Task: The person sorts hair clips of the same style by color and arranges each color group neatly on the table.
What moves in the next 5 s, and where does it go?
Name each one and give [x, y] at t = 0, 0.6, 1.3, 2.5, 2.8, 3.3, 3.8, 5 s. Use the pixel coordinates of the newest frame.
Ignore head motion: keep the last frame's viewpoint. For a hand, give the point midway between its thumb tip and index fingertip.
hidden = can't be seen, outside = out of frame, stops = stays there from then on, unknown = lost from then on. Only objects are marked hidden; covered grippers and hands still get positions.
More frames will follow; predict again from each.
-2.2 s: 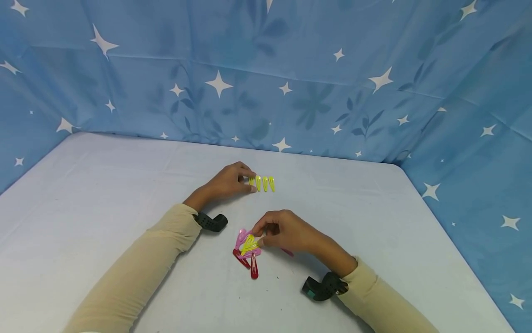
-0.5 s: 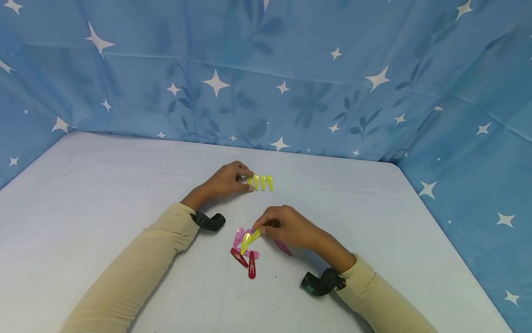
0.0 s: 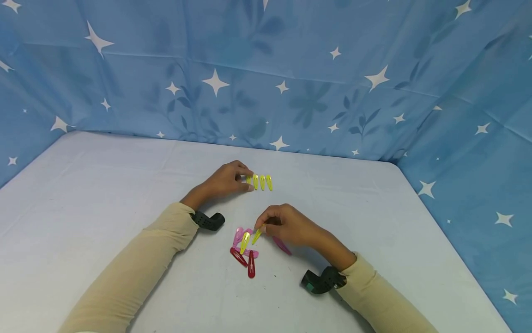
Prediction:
yellow hair clip: [256, 237] [268, 227] [267, 219] [280, 191] [279, 183] [277, 183] [277, 183] hidden
right hand: [263, 231] [263, 220] [267, 212] [282, 183] [282, 176] [282, 177] [281, 176] [277, 182]

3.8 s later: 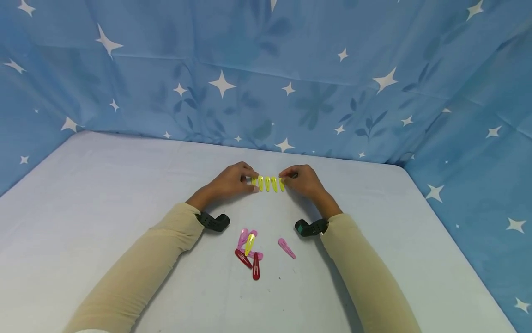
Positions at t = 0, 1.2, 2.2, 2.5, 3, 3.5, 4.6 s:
yellow hair clip: [250, 244] [250, 244] [250, 244] [250, 244] [250, 244] [250, 242] [257, 232]
right hand: [286, 178] [283, 184] [267, 215] [261, 224] [254, 235] [249, 240] [258, 228]

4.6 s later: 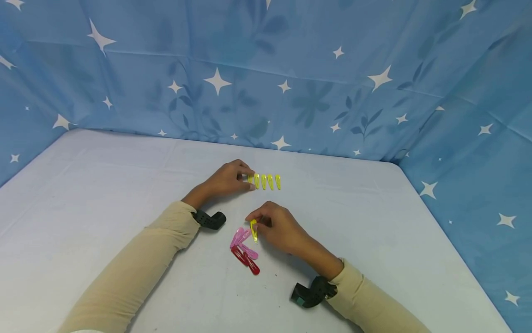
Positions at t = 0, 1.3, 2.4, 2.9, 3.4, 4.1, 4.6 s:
yellow hair clip: [254, 230] [264, 219] [279, 193] [284, 186] stops
right hand: [254, 226] [264, 211] [284, 185] [289, 179] stops

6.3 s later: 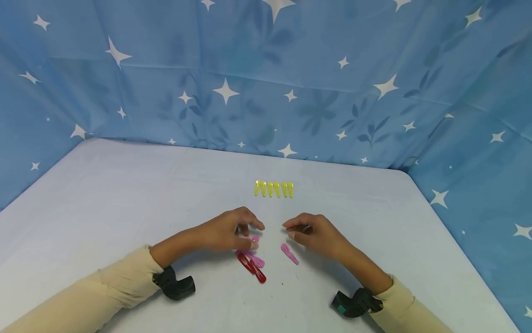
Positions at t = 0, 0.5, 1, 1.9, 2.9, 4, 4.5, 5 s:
pink hair clip: [254, 240] [252, 241] [252, 240] [247, 227] [252, 215] [253, 206] stops
pink hair clip: [289, 253] [289, 253] [288, 253] [285, 242] [272, 216] [265, 208] stops
left hand: [263, 239] [262, 244] [257, 244] [257, 224] [258, 211] stops
right hand: [292, 233] [289, 244] [289, 249] [286, 237] [276, 211] [270, 202] stops

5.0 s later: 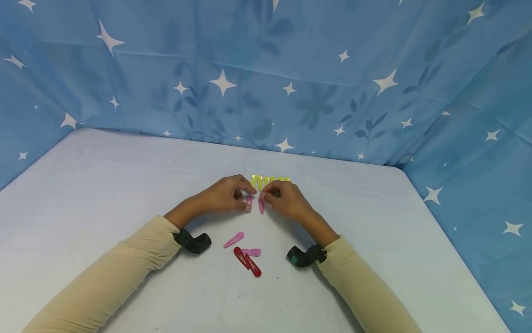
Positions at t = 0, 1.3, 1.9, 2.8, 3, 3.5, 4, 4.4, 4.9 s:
pink hair clip: [234, 240] [234, 240] [234, 240] [234, 240] [234, 240] [232, 242] [232, 241] [234, 238] [238, 228]
right hand: [266, 196] [267, 196] [267, 196] [246, 225] [242, 230] [235, 238] [238, 242] [240, 237] [245, 230]

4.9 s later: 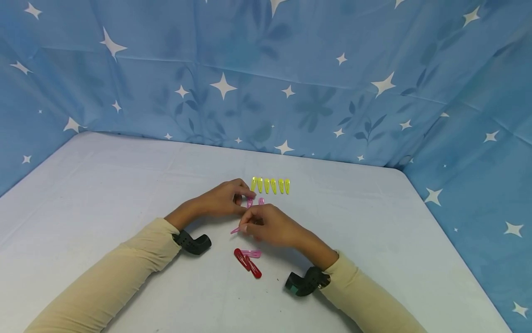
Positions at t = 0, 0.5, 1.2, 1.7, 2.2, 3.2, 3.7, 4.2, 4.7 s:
pink hair clip: [238, 229] [247, 221] [261, 202] [268, 201] [271, 203] [270, 207] stops
right hand: [245, 231] [250, 220] [264, 203] [269, 196] [272, 200] [273, 205] [273, 204] [276, 193] [276, 209]

